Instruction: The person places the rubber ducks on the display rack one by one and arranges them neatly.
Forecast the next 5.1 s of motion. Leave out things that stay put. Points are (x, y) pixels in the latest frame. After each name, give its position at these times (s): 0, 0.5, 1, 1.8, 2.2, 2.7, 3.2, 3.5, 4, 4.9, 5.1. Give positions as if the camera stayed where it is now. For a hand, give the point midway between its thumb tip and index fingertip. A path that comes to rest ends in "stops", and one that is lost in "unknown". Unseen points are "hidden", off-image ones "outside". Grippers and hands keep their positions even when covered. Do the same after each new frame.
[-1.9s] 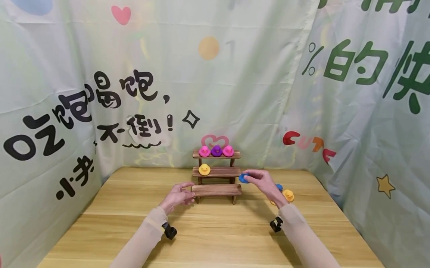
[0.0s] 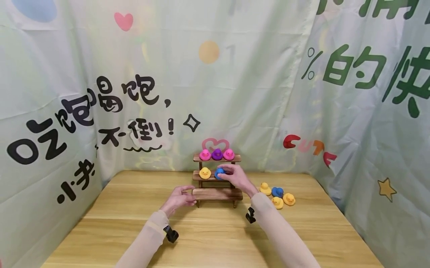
right hand: (221, 172) (219, 171) (219, 171) (219, 171) (220, 171) (227, 172) (232, 175) (237, 176) (246, 179) (266, 188) (269, 190)

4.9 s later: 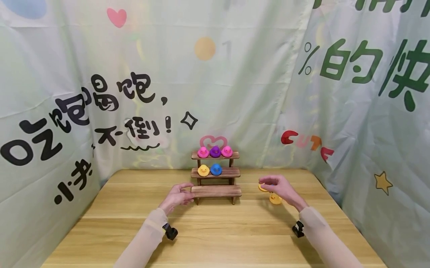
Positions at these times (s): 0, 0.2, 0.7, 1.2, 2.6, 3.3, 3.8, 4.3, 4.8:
yellow rubber duck: (275, 199) (275, 199) (275, 199) (275, 199) (270, 202) (267, 196) (259, 190) (251, 187) (245, 180)
right hand: (264, 184) (267, 187) (273, 191) (278, 195) (272, 201) (268, 196) (261, 188) (254, 185) (249, 179)

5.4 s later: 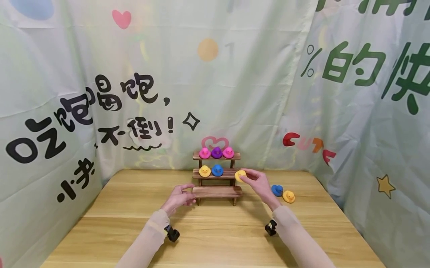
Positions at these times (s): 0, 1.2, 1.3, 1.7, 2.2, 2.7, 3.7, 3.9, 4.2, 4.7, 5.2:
yellow rubber duck: (241, 176) (230, 171) stops
right hand: (244, 173) (232, 169) (231, 169) (232, 170) (232, 169) (235, 167) (247, 173) (250, 175) (256, 178) (264, 178) (270, 183)

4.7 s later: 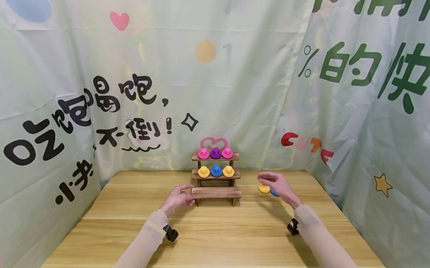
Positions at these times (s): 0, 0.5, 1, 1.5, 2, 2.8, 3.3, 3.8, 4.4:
yellow rubber duck: (287, 196) (287, 196) (287, 196) (287, 196) (287, 196) (287, 196) (288, 196) (289, 193) (277, 188)
right hand: (263, 178) (268, 182) (276, 183) (282, 184) (286, 192) (290, 196) (291, 196) (293, 192) (280, 187)

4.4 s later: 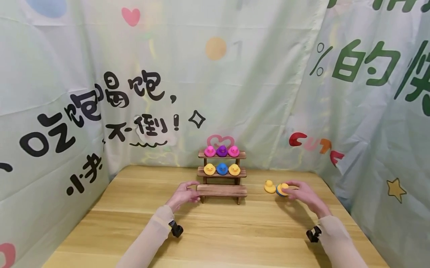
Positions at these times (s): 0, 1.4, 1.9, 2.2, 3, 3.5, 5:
yellow rubber duck: (284, 189) (237, 190) (233, 189) (231, 188) (222, 188) (216, 188) (209, 189)
right hand: (286, 188) (240, 190) (237, 189) (234, 188) (223, 188) (218, 188) (211, 189)

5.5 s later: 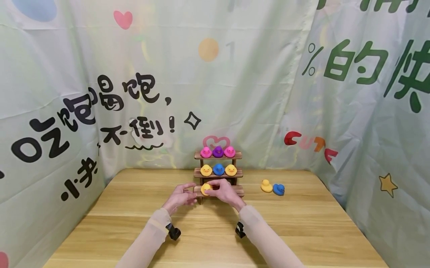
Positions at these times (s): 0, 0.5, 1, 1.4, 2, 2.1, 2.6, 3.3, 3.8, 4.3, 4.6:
right hand: (208, 189) (208, 189) (208, 189) (209, 189) (220, 190) (223, 190) (234, 188) (253, 188) (264, 186) (276, 183) (281, 184)

